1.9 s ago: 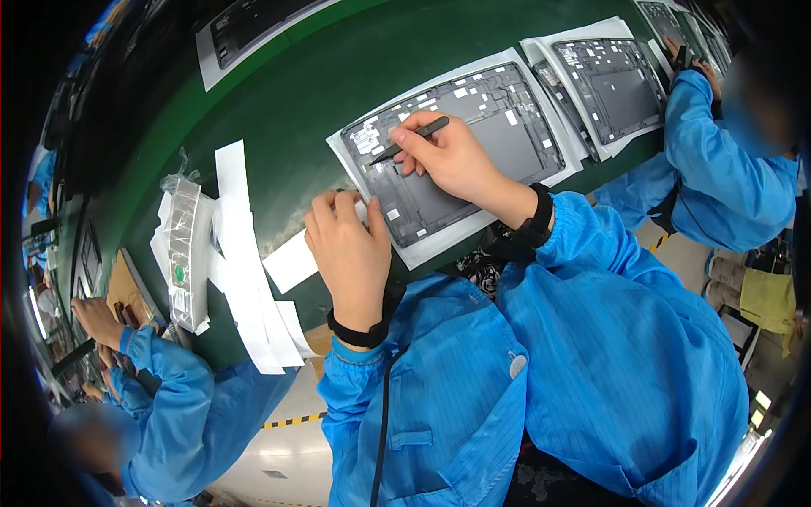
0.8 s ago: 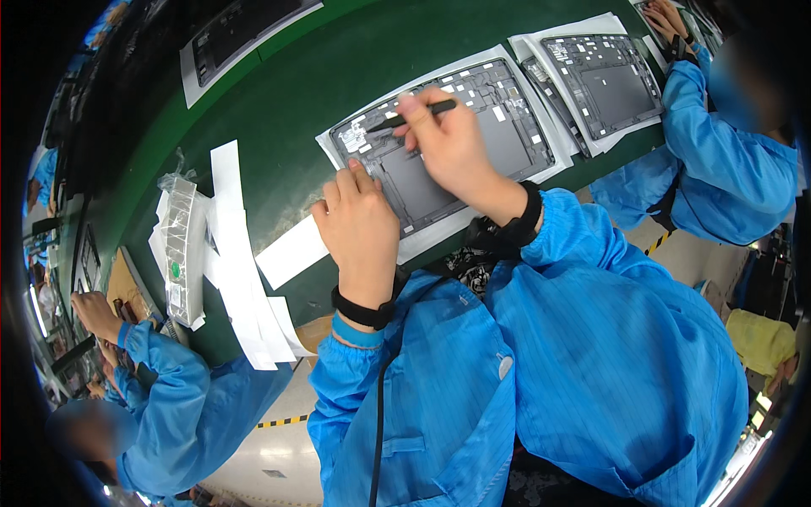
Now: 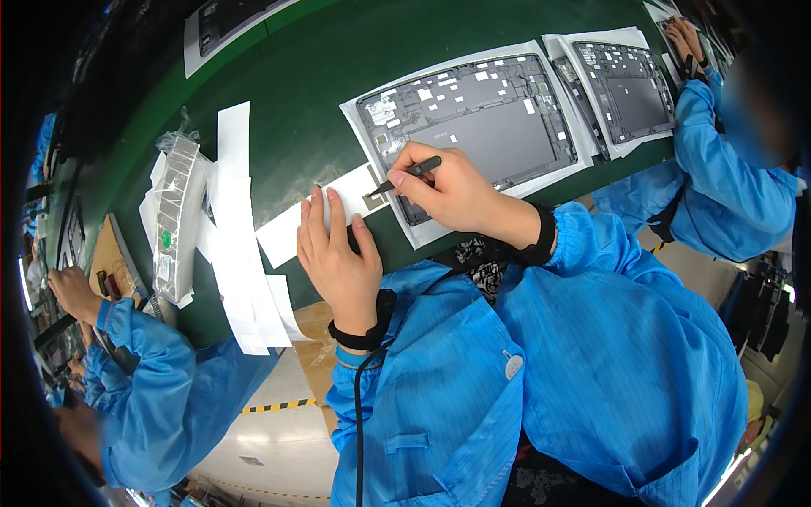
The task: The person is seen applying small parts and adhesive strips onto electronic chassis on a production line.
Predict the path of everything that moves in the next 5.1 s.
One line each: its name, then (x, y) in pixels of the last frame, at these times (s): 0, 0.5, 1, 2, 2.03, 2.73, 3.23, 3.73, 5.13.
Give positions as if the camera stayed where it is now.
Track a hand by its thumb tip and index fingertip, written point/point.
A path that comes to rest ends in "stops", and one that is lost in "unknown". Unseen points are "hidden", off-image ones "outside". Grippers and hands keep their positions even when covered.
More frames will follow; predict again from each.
black tweezers: (405, 176) (426, 163) (447, 180) (412, 186) (412, 185) (418, 181) (418, 189) (418, 180) (432, 175)
left hand: (353, 220)/(333, 191) (353, 218)/(335, 189) (351, 222)/(332, 193) (357, 239)/(347, 213) (355, 238)/(345, 211) (349, 231)/(341, 203) (357, 216)/(342, 204) (372, 217)/(341, 204) (380, 211)/(358, 195)
right hand: (398, 179)/(400, 182) (414, 164)/(404, 159) (438, 177)/(430, 173) (402, 191)/(408, 190) (402, 189)/(408, 188) (411, 177)/(413, 180) (408, 185)/(413, 184) (410, 177)/(412, 179) (428, 171)/(415, 162)

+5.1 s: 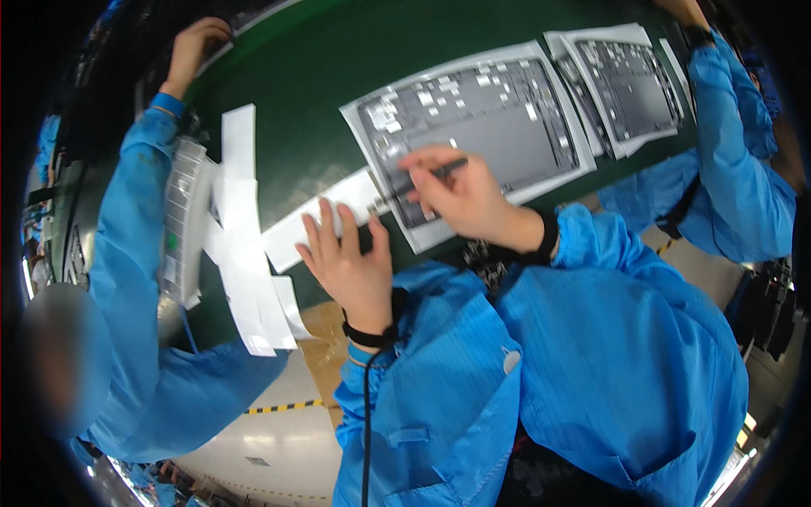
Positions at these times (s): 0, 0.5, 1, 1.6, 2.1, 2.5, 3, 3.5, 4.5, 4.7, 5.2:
black tweezers: (424, 180) (461, 152) (587, 130) (581, 123) (596, 120) (586, 121) (552, 111) (522, 97) (508, 98) (506, 96) (530, 102)
gray chassis on white foam sheet: (469, 134) (469, 134) (469, 134) (469, 134) (469, 134) (469, 134) (461, 122) outside outside stops
gray chassis on white foam sheet: hidden hidden outside outside outside outside outside (238, 7) (200, 42) (202, 37) (195, 20)
left hand: (376, 219)/(354, 204) (351, 225)/(336, 209) (513, 179)/(509, 172) (520, 171)/(511, 165) (557, 167)/(550, 137) (548, 167)/(540, 132) (342, 152)/(334, 164) (171, 35)/(170, 33) outside/(258, 2) (261, 6)/(235, 23) (206, 15)/(193, 27)
right hand: (420, 176)/(407, 168) (458, 141)/(445, 125) (584, 125)/(585, 109) (579, 119)/(581, 115) (596, 115)/(593, 116) (581, 122)/(575, 110) (546, 138)/(542, 107) (520, 116)/(513, 99) (515, 131)/(509, 112) (514, 128)/(506, 108) (525, 124)/(519, 102)

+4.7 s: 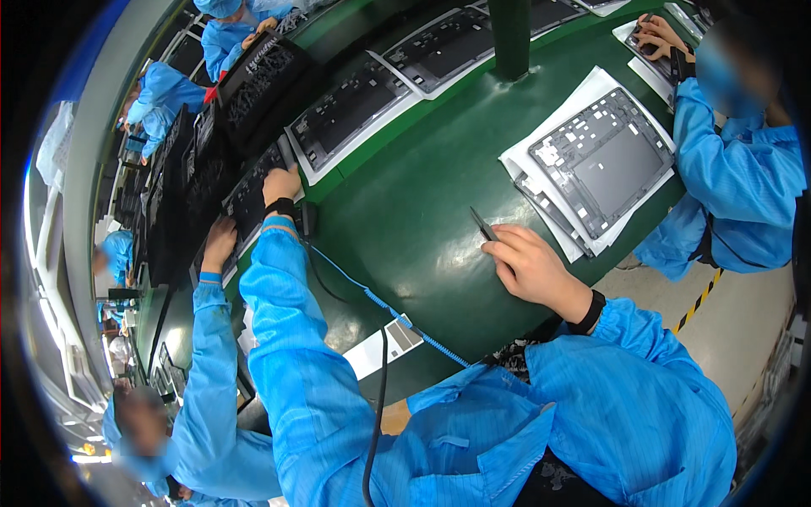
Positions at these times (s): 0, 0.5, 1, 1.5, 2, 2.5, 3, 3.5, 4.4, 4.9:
black tweezers: (489, 234) (501, 244) hidden hidden hidden hidden (521, 245) (516, 308) (413, 332) (409, 336)
gray chassis on white foam sheet: (256, 194) (244, 186) (281, 205) (324, 177) (429, 233) (464, 262) (451, 280) (457, 285) stops
white backing strip with gray adhesive pads: (378, 349) (378, 349) (378, 349) (378, 349) (367, 347) (355, 351) (358, 352) (357, 359) (352, 369) (352, 369)
left hand: (295, 163)/(280, 177) (252, 182)/(245, 190) (310, 193)/(305, 198) (390, 346)/(382, 314) (382, 341)/(356, 330) (378, 345)/(353, 334) (426, 342)/(406, 336) (383, 359)/(370, 343) stops
right hand: (502, 260)/(489, 247) (500, 264)/(490, 249) (372, 214)/(369, 200) (355, 164)/(356, 153) (503, 201)/(495, 175) (525, 215)/(520, 191) (529, 268)/(515, 251) (488, 311)/(477, 305) (402, 333)/(407, 333) (400, 338)/(404, 335)

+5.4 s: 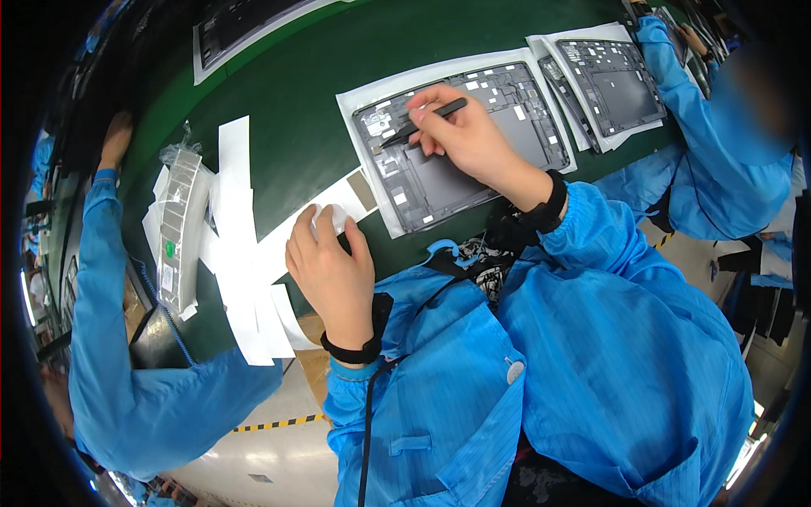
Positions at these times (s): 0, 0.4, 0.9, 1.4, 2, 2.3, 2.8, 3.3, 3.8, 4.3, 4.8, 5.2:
black tweezers: (423, 123) (419, 124) (420, 126) (434, 147) (394, 163) (398, 158) (395, 164) (453, 179) (444, 180) (443, 182) (473, 144) (385, 167)
left hand: (345, 220)/(330, 207) (376, 183)/(361, 181) (394, 180)/(373, 159) (360, 225)/(333, 195) (371, 219)/(333, 207) (372, 220)/(332, 207) (371, 220)/(333, 207) (370, 219)/(332, 207) (391, 229)/(373, 219) (402, 226)/(386, 208) (422, 221)/(396, 198) (398, 230)/(377, 202)
right hand: (413, 115)/(409, 113) (409, 115)/(409, 120) (410, 120)/(409, 123) (423, 136)/(427, 141) (380, 165)/(389, 164) (383, 162)/(388, 164) (383, 165)/(386, 163) (442, 173)/(436, 165) (435, 178)/(435, 177) (433, 179)/(435, 179) (467, 140)/(461, 144) (376, 171)/(376, 172)

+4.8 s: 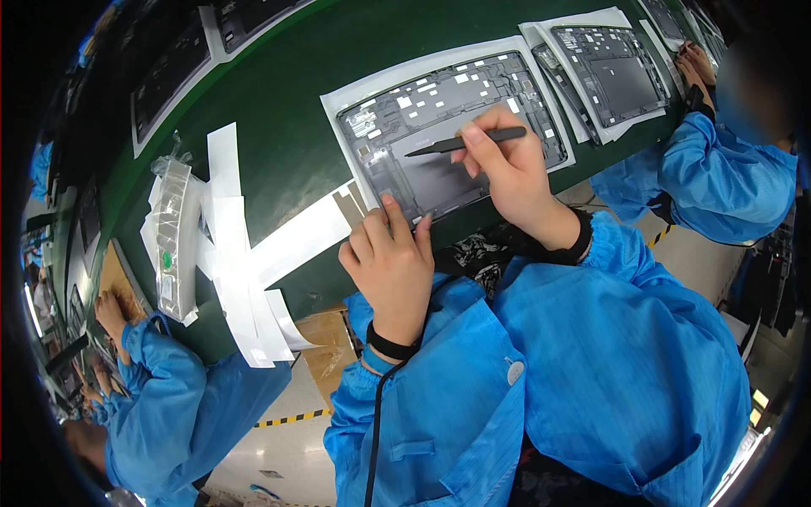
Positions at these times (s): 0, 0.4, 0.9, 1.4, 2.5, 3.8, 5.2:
black tweezers: (465, 142) (376, 167) (373, 172) (578, 120) (578, 131) hidden hidden
gray chassis on white foam sheet: (452, 136) (452, 136) (452, 136) (452, 136) (452, 136) (381, 146) (202, 155)
left hand: (416, 221)/(389, 198) (392, 231)/(369, 202) (394, 232)/(372, 207) (404, 217)/(388, 193) (543, 174)/(538, 137) (265, 187)/(268, 188) (104, 283)/(118, 264)
right hand: (457, 138)/(453, 141) (366, 172)/(367, 172) (366, 174)/(367, 175) (579, 109)/(581, 95) (574, 126)/(579, 122) (503, 40)/(505, 30) outside

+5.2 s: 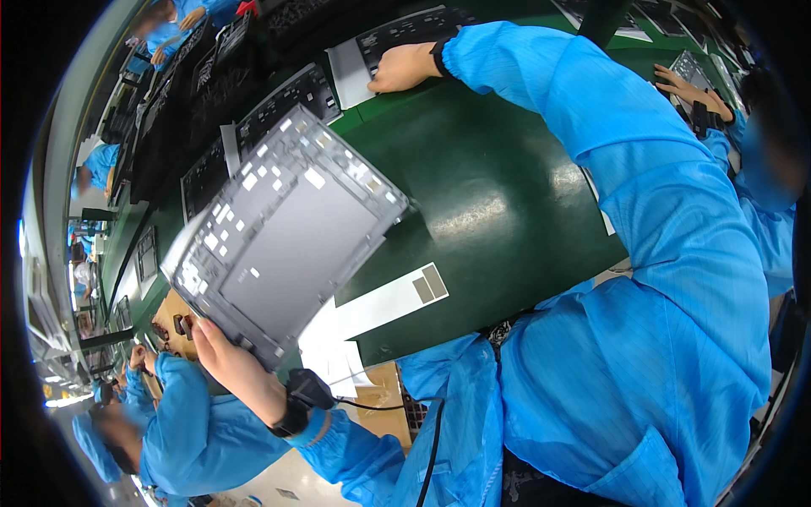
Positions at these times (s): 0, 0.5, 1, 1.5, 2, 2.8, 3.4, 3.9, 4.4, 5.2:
gray chassis on white foam sheet: (286, 236) (228, 221) (215, 205) (211, 120) (264, 36) (351, 59) stops
gray chassis on white foam sheet: (416, 34) (427, 35) (420, 41) (429, 36) (478, 22) (481, 25) (485, 25) (485, 27) (484, 30) (480, 35)
gray chassis on white foam sheet: (285, 105) (293, 104) (285, 123) (285, 123) (285, 123) (239, 153) (235, 159) (233, 167) stops
left hand: (199, 322)/(209, 308) (145, 310)/(156, 299) (132, 284)/(144, 273) (112, 175)/(127, 168) (230, 1)/outside (283, 107)/(278, 111) (270, 132)/(265, 133) (201, 206)/(195, 219) (204, 211)/(199, 222) (205, 223)/(203, 225)
right hand: (385, 87)/(384, 81) (329, 105)/(319, 98) (345, 82)/(338, 61) (368, 78)/(362, 67) (433, 50)/(425, 33) (430, 50)/(419, 38) (432, 46)/(426, 39) (439, 44)/(430, 36) (436, 47)/(428, 39) (438, 53)/(419, 39)

